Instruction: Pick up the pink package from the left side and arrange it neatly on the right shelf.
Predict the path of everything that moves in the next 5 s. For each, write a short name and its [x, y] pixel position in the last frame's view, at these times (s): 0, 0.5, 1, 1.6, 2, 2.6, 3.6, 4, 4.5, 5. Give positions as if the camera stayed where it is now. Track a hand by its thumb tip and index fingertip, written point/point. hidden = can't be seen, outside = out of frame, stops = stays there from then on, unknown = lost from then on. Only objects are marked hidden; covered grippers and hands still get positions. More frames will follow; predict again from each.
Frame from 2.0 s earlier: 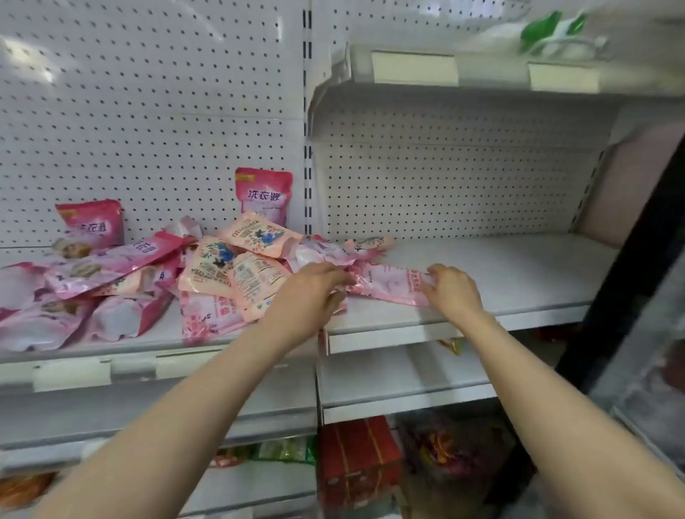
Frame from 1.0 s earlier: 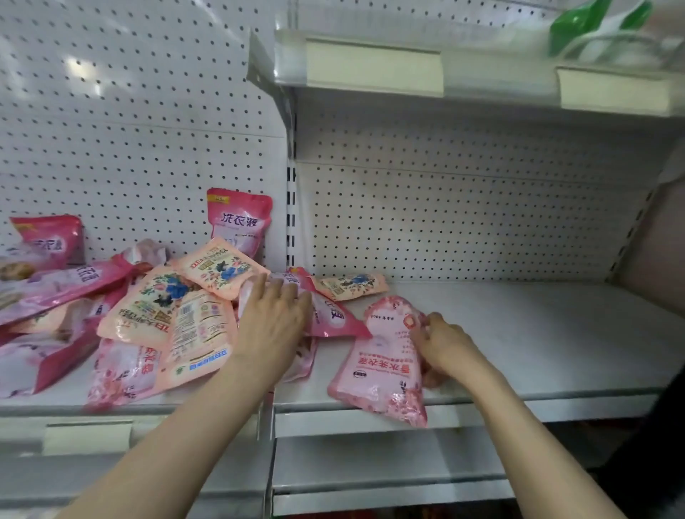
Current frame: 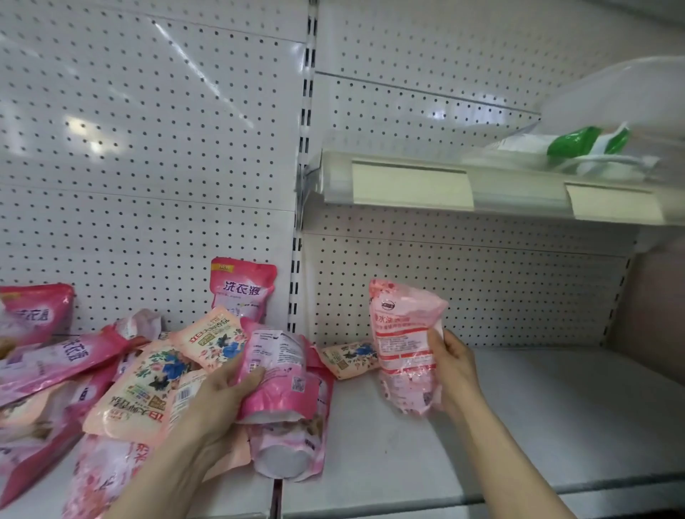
light pink floral detergent pouch: [407, 346] [392, 351] [391, 329] [389, 304] stops
hot pink detergent pouch: [274, 372] [294, 377] [367, 402] [442, 376] [425, 373] [436, 350] stops
small peach detergent pouch: [351, 358] [351, 358] [351, 358] [351, 358] [351, 358] [321, 321] [349, 373] stops
small peach detergent pouch: [212, 340] [212, 340] [212, 340] [212, 340] [212, 340] [213, 337] [265, 354] [383, 402] [388, 441] [318, 421]
hot pink detergent pouch: [291, 441] [291, 441] [291, 441] [291, 441] [291, 441] [291, 441] [291, 441] [291, 441] [291, 441] [289, 418]
left hand: [264, 373]/[271, 357] [291, 387]/[286, 349] [331, 435]/[339, 389] [318, 425]/[320, 429] [283, 375]/[292, 362] [250, 364]/[263, 339] [280, 318]/[281, 301] [278, 400]/[284, 381] [247, 418]/[253, 392] [219, 433]/[228, 414]
right hand: [427, 331]/[415, 337] [417, 354]/[423, 324] [396, 353]/[399, 347] [444, 328]/[460, 335] [430, 323]/[427, 308] [333, 319]/[336, 316] [305, 321]/[311, 307] [424, 360]/[429, 374] [440, 383]/[446, 354] [303, 395]/[325, 387]

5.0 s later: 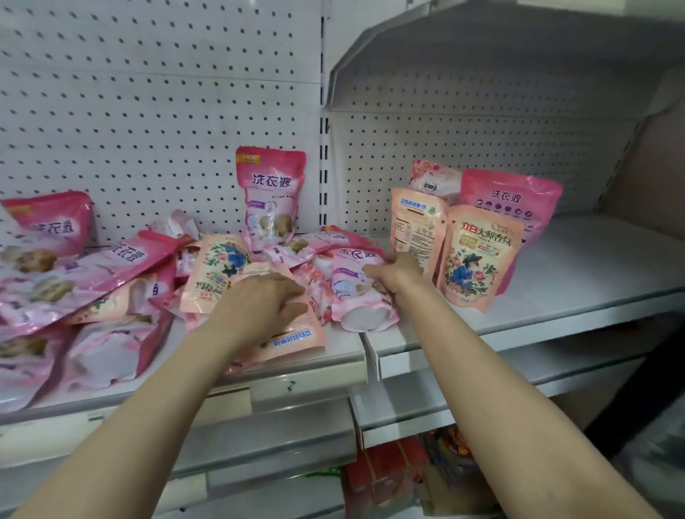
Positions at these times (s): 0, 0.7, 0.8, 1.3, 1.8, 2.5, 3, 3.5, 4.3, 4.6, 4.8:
hot pink detergent pouch: [356, 287] [381, 269] [388, 265] [420, 243] [438, 207] stops
hot pink detergent pouch: [316, 243] [323, 243] [324, 243] [330, 243] [318, 242] [331, 217] [397, 263] [370, 219] [372, 231] stops
small peach detergent pouch: [276, 321] [276, 321] [276, 321] [276, 321] [276, 321] [254, 367] [274, 290] [308, 278] [387, 288] [380, 301] [344, 292]
light pink floral detergent pouch: hidden hidden hidden [312, 294] [312, 294] [312, 294] [312, 294] [312, 294] [312, 294] [306, 284] [228, 277]
left hand: [307, 301]/[304, 288] [370, 242]/[367, 225] [372, 235]/[371, 217] [305, 252]/[304, 251] [286, 227]/[287, 226] [272, 281]/[247, 291] [240, 221]/[232, 258] [247, 214]/[258, 259] [329, 317]/[307, 274] [292, 279]/[279, 296] [213, 226]/[212, 262]
right hand: [362, 268]/[377, 261] [389, 226]/[395, 194] [400, 213]/[400, 199] [438, 199]/[440, 184] [345, 218]/[365, 202] [343, 153]/[336, 138] [378, 193]/[370, 185] [377, 232]/[369, 206] [404, 244]/[413, 256] [396, 252]/[400, 260] [358, 244]/[365, 253]

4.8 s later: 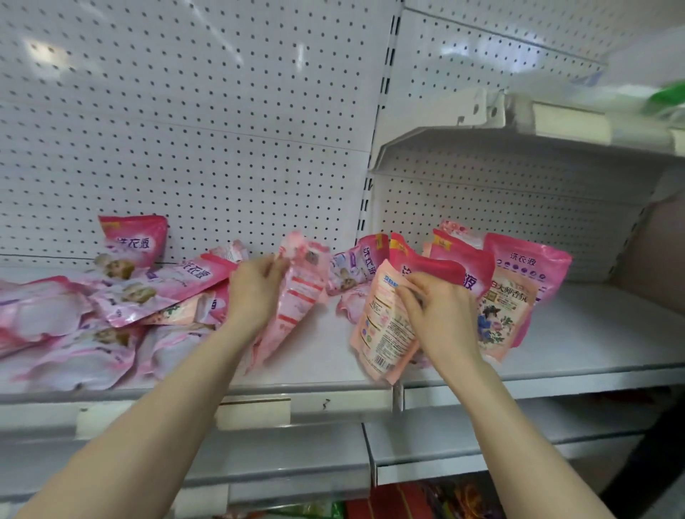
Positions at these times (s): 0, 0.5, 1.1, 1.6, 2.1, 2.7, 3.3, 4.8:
small peach detergent pouch: [387, 322] [296, 290] [285, 274] [285, 274] [285, 274] [285, 274] [285, 274] hidden
light pink floral detergent pouch: [291, 300] [224, 275] [281, 269] [347, 304] [334, 287] [327, 275] [318, 270] [318, 270]
small peach detergent pouch: hidden [274, 293] [274, 293] [276, 298] [270, 276] [219, 241] [164, 268] [105, 251]
light pink floral detergent pouch: hidden hidden [260, 321] [260, 321] [260, 321] [260, 321] [264, 334] [187, 238]
left hand: [284, 257]/[279, 286] [209, 240]/[221, 246] [229, 273]/[245, 246] [250, 319]/[277, 306] [272, 271]/[271, 272] [223, 201]/[226, 205] [184, 236]/[166, 206] [102, 231]/[107, 227]
right hand: [401, 284]/[405, 292] [292, 265]/[299, 254] [312, 228]/[316, 221] [351, 260]/[364, 236] [356, 241]/[366, 228] [313, 260]/[308, 250] [294, 351]/[263, 345] [228, 204]/[234, 196]

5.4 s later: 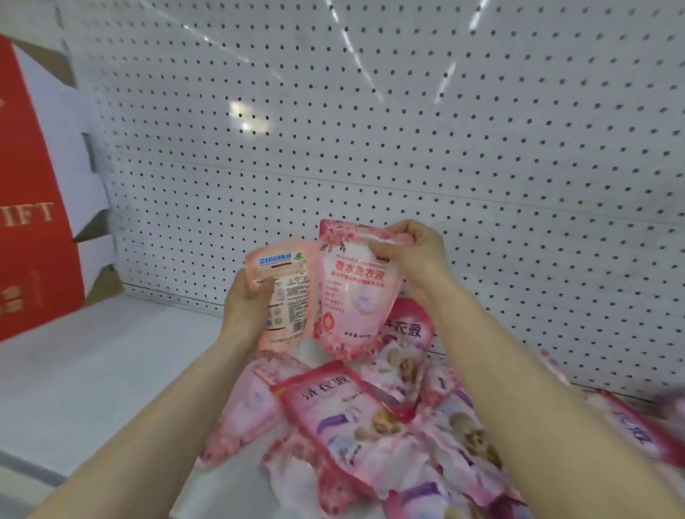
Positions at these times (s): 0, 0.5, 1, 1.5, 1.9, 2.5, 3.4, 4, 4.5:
small peach detergent pouch: [284, 295] [288, 301] [283, 314] stops
light pink floral detergent pouch: [356, 289] [339, 300] [358, 289] stops
light pink floral detergent pouch: [248, 407] [248, 407] [250, 397] [216, 417] [204, 382] [189, 349] [197, 333] stops
hot pink detergent pouch: [348, 423] [348, 423] [349, 425] [352, 417] [347, 354] [301, 326] [317, 307] stops
light pink floral detergent pouch: [308, 476] [308, 476] [308, 476] [308, 476] [308, 476] [308, 476] [328, 456] [320, 471] [289, 467]
left hand: [269, 279]/[271, 272] [280, 284]/[289, 287] [247, 381]/[228, 377] [211, 392]/[216, 367] [195, 362]/[191, 338] [200, 312]/[201, 303] [322, 409]/[320, 390] [332, 429]/[316, 390] [301, 407]/[309, 362]
right hand: [371, 252]/[385, 238] [361, 264]/[359, 259] [330, 365]/[360, 375] [326, 402]/[337, 368] [346, 312]/[362, 289] [323, 274]/[329, 278] [368, 422]/[377, 414] [442, 346]/[450, 327] [424, 315]/[431, 313]

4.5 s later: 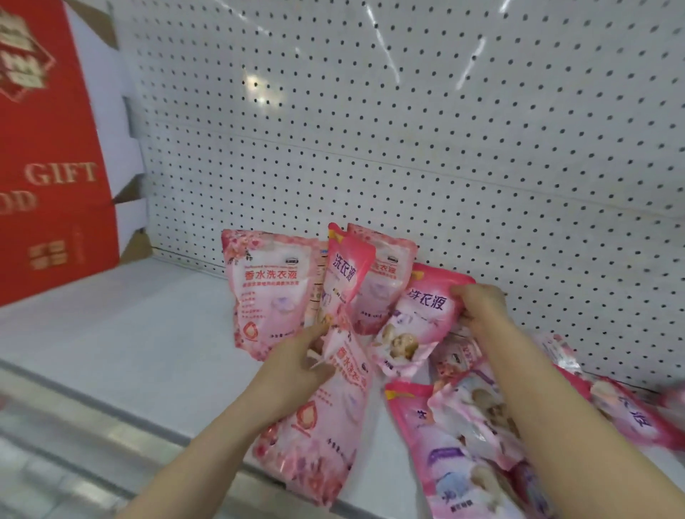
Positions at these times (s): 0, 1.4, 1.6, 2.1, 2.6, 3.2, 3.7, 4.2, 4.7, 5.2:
light pink floral detergent pouch: [321, 412] [292, 300] stops
hot pink detergent pouch: [420, 321] [378, 314] stops
hot pink detergent pouch: [449, 460] [449, 460] [465, 486] [455, 484] [408, 460] [330, 365] [353, 367] stops
hot pink detergent pouch: [482, 412] [501, 403] [502, 402] [498, 405] [508, 370] [436, 335] [459, 316] stops
light pink floral detergent pouch: hidden [487, 355] [487, 355] [487, 355] [487, 355] [487, 355] [511, 359] [521, 373] [565, 371] [425, 359]
small peach detergent pouch: [544, 451] [544, 451] [544, 451] [544, 451] [544, 451] [544, 451] [544, 451] [544, 451] [544, 451] [491, 442]
left hand: [333, 362]/[340, 324] [403, 397]/[416, 375] [439, 411]/[423, 396] [423, 410]/[398, 419] [367, 382]/[354, 384] [346, 320]/[351, 300] [478, 414]/[496, 389] [517, 379]/[505, 412] [575, 355]/[576, 325] [445, 353]/[464, 325]
right hand: [445, 293]/[451, 292] [546, 370]/[556, 366] [536, 388]/[568, 391] [527, 378]/[554, 394] [511, 306]/[527, 316] [450, 292]/[452, 285] [579, 387]/[560, 348] [588, 397]/[597, 404] [645, 388]/[643, 389] [473, 422]/[467, 377]

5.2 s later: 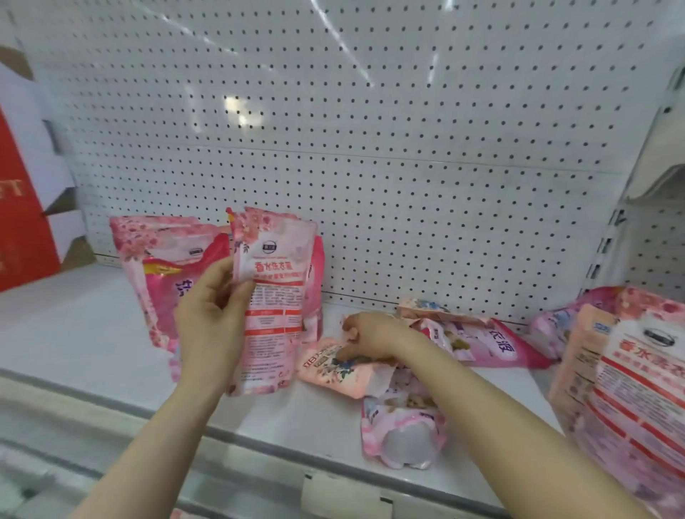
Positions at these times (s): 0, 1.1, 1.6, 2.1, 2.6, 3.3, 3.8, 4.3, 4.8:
light pink floral detergent pouch: [270, 302] [245, 319] [238, 321] stops
small peach detergent pouch: [342, 369] [316, 330] [318, 323] stops
small peach detergent pouch: [439, 312] [439, 312] [436, 314] [464, 271] [477, 273] [469, 268] [428, 282] stops
small peach detergent pouch: hidden hidden [397, 335] [392, 312] [428, 267] [408, 274] [372, 290] stops
hot pink detergent pouch: [404, 419] [404, 419] [404, 419] [404, 419] [404, 419] [404, 419] [400, 398] [404, 358] [333, 329]
left hand: [253, 284]/[255, 257] [207, 314]/[176, 263] [353, 349]/[379, 319] [393, 326]/[401, 312] [383, 260]/[395, 265] [407, 295]/[380, 260] [408, 397]/[420, 392] [396, 361]/[389, 345] [323, 315]/[320, 302]
right hand: [336, 358]/[346, 326] [336, 307]/[342, 291] [483, 329]/[474, 320] [482, 241]/[477, 242] [482, 257]/[466, 251] [473, 277]/[464, 249] [426, 347]/[426, 348] [448, 287]/[447, 288] [424, 345]/[427, 333]

